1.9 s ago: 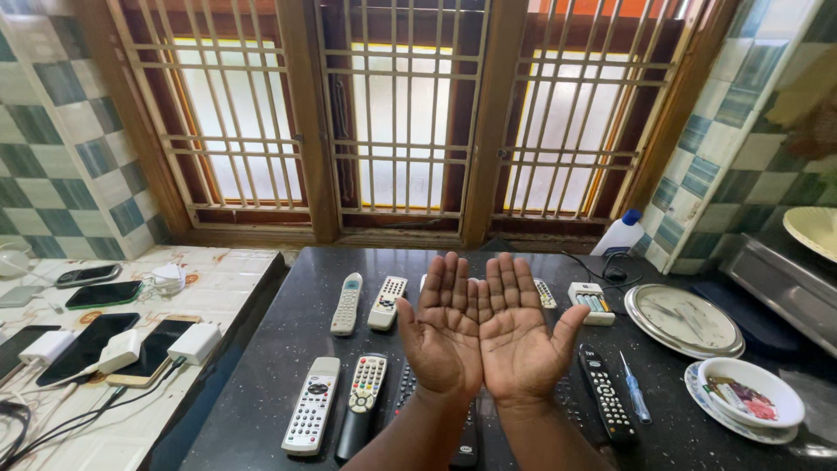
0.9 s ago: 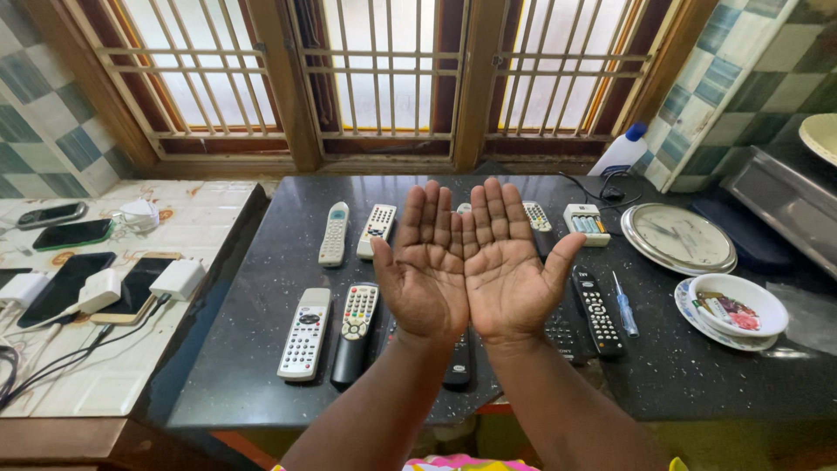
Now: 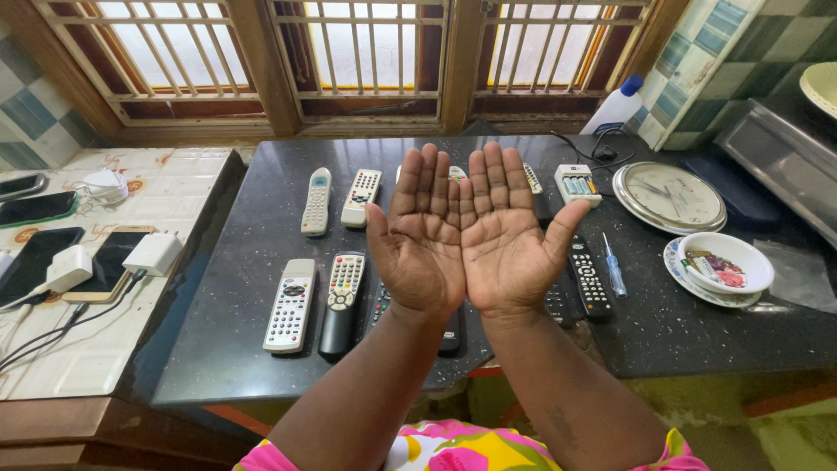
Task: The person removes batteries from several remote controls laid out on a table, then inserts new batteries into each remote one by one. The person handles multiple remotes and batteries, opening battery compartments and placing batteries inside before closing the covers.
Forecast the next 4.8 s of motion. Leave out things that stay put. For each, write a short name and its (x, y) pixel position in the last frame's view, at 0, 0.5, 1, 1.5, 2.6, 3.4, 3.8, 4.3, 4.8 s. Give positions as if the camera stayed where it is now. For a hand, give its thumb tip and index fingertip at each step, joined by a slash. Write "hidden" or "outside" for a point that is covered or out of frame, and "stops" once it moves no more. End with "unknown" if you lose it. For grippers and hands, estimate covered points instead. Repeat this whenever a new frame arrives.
light grey remote with white button face: (292, 305) (292, 305) (292, 305) (292, 305) (294, 292) (283, 282) (299, 293) stops
orange and red battery: hidden hidden hidden hidden hidden (266, 267) (281, 280) stops
orange and red battery: hidden hidden hidden hidden hidden (276, 265) (291, 280) stops
left hand: (366, 206)/(418, 153) (364, 208)/(416, 155) (421, 191)/(420, 160) (340, 226)/(349, 258) (314, 327)/(288, 290) (250, 293)/(287, 274) (260, 291)/(297, 283) stops
right hand: (589, 206)/(504, 151) (586, 207)/(500, 154) (538, 186)/(486, 158) (452, 218)/(444, 256) (327, 336)/(324, 309) (313, 319)/(308, 296) (286, 314)/(289, 279) (278, 308)/(279, 272) (284, 295)/(283, 273)

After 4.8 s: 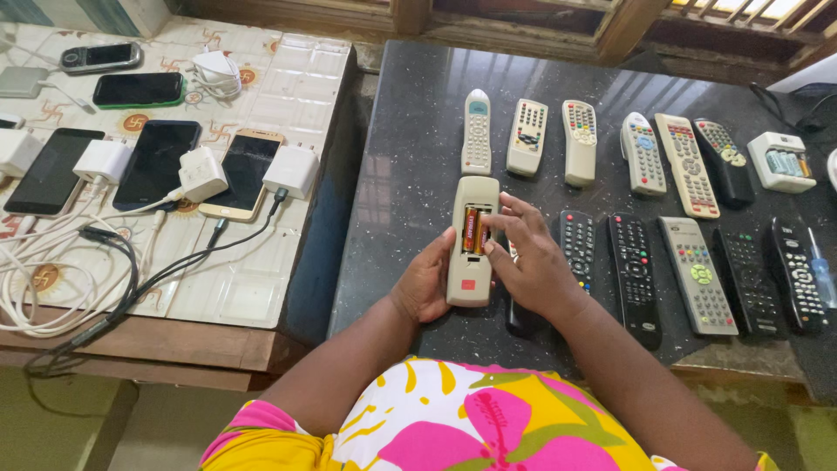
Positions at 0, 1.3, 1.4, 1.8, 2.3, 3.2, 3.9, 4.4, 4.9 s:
left hand: (449, 227)/(484, 229) (441, 222)/(480, 230) (441, 223)/(479, 230) (440, 224)/(477, 233) (434, 219)/(474, 226) (441, 220)/(470, 221) (447, 221)/(473, 219) (449, 222)/(474, 219) (455, 235)/(480, 222)
right hand: (490, 247)/(488, 220) (480, 231)/(470, 208) (481, 231)/(471, 208) (485, 221)/(476, 209) (471, 237)/(479, 222) (487, 231)/(491, 221) (493, 206)/(488, 200) (486, 216)/(483, 204) (484, 255)/(465, 194)

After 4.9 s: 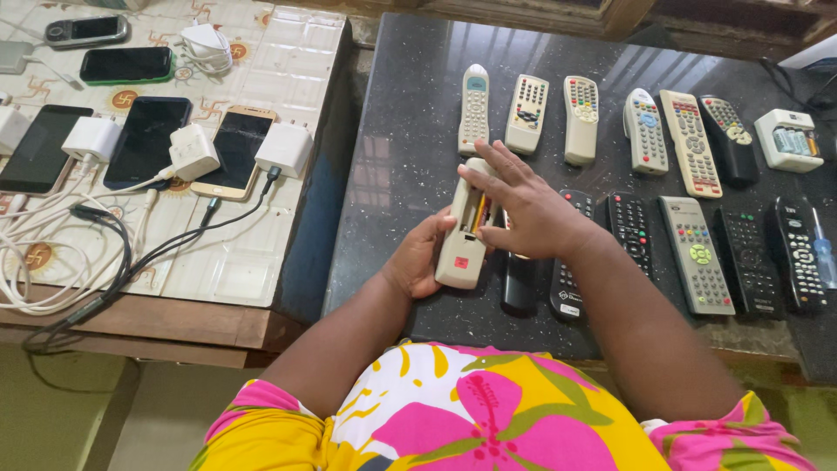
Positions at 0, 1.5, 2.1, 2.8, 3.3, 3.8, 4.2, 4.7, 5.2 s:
light grey remote with white button face: (468, 225) (449, 205) (449, 206) (449, 204) (440, 204) (427, 208) (430, 224) stops
orange and red battery: (480, 213) (444, 219) (444, 221) (450, 219) (480, 201) (476, 205) (471, 218) (463, 231) (459, 226)
left hand: (452, 214)/(477, 201) (417, 190)/(453, 183) (421, 192)/(453, 183) (419, 189)/(454, 186) (423, 211)/(438, 176) (432, 242)/(412, 188) (447, 251)/(416, 203) (448, 265)/(422, 213) (447, 265)/(424, 214)
right hand: (481, 234)/(462, 172) (460, 209)/(451, 200) (460, 217)/(451, 202) (456, 200)/(462, 201) (496, 182)/(499, 180) (490, 188)/(495, 185) (477, 202)/(487, 198) (457, 215)/(466, 209) (465, 252)/(459, 206)

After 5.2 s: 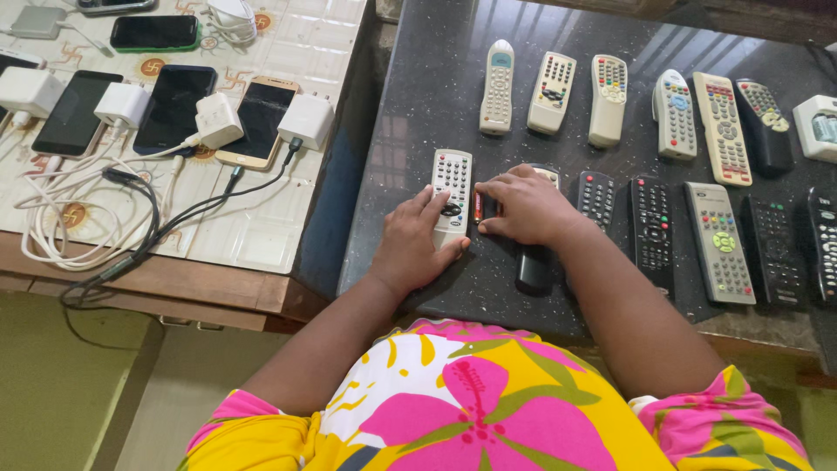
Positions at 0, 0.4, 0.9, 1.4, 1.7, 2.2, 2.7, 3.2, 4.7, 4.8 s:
black remote with silver button face: (535, 259) (535, 259) (535, 259) (535, 259) (535, 259) (623, 225) (615, 225) (594, 213) (588, 206) (585, 204)
black battery cover: hidden hidden hidden hidden hidden hidden hidden (553, 270) (573, 264) (588, 259)
left hand: (464, 243)/(444, 191) (466, 245)/(444, 193) (467, 244)/(444, 194) (501, 262)/(500, 240) (564, 276)/(549, 246) (589, 257)/(562, 204) (560, 237)/(551, 205) (534, 222)/(566, 215) (538, 218)/(573, 239) (536, 217)/(573, 239)
right hand: (482, 232)/(479, 186) (483, 231)/(483, 182) (492, 237)/(493, 189) (565, 201)/(562, 192) (588, 231)/(581, 219) (616, 257)/(606, 240) (601, 251)/(601, 218) (571, 254)/(578, 223) (569, 256)/(582, 240) (573, 255)/(585, 239)

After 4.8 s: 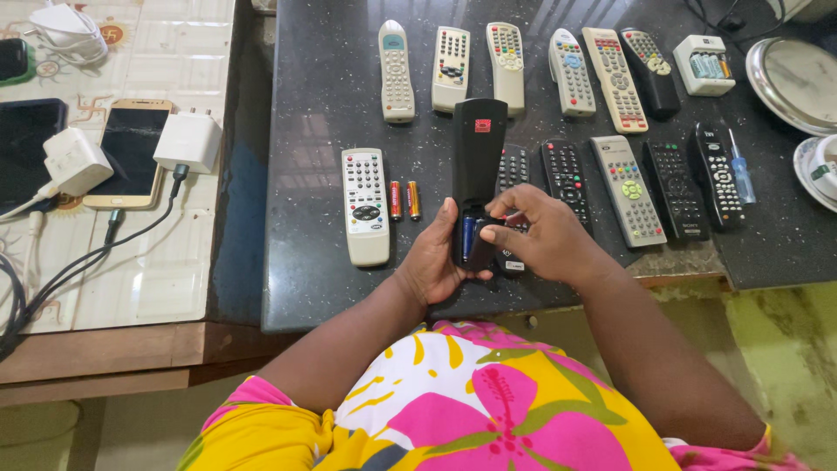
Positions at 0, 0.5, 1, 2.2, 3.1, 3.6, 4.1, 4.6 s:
black remote with silver button face: (477, 183) (467, 182) (468, 181) (468, 177) (471, 181) (478, 179) (476, 233) (465, 240)
blue battery: (467, 238) (474, 234) (475, 234) (474, 236) (475, 242) (470, 241) (448, 183) (459, 191)
black battery cover: (502, 233) hidden hidden hidden hidden hidden hidden (511, 255)
left hand: (447, 199)/(488, 213) (437, 197)/(486, 211) (438, 196)/(488, 213) (440, 198)/(478, 206) (444, 200)/(478, 209) (446, 206)/(471, 207) (423, 198)/(466, 198) (433, 197)/(489, 227)
right hand: (487, 233)/(496, 213) (544, 196)/(541, 185) (523, 209)/(523, 200) (480, 227)/(470, 212) (473, 226)/(474, 215) (487, 240)/(454, 207) (442, 224)/(473, 156) (484, 187)/(483, 160)

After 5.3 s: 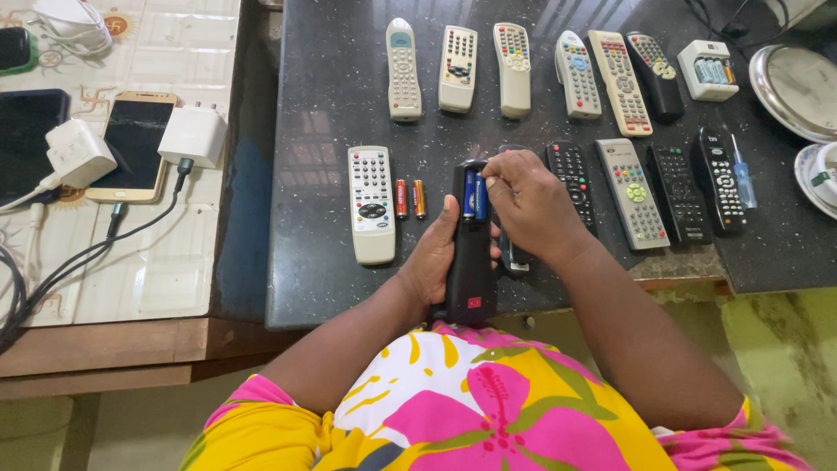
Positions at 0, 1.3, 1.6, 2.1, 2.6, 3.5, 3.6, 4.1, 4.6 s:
black remote with silver button face: (472, 243) (471, 240) (469, 241) (468, 244) (468, 250) (456, 228) stops
blue battery: (469, 194) (466, 190) (467, 190) (465, 199) (460, 204) (461, 165) (462, 164) (466, 153) (489, 152)
left hand: (445, 196)/(491, 229) (440, 193)/(489, 226) (442, 194)/(488, 220) (442, 195)/(483, 218) (440, 199)/(479, 222) (418, 183)/(473, 209) (418, 181)/(473, 209) (420, 179)/(477, 210) (425, 180)/(479, 211)
right hand: (493, 181)/(492, 175) (483, 184)/(484, 159) (478, 190)/(474, 147) (476, 215)/(453, 181) (473, 216)/(459, 175) (486, 195)/(473, 183) (488, 189)/(475, 182) (488, 172)/(483, 154) (494, 155)/(495, 146)

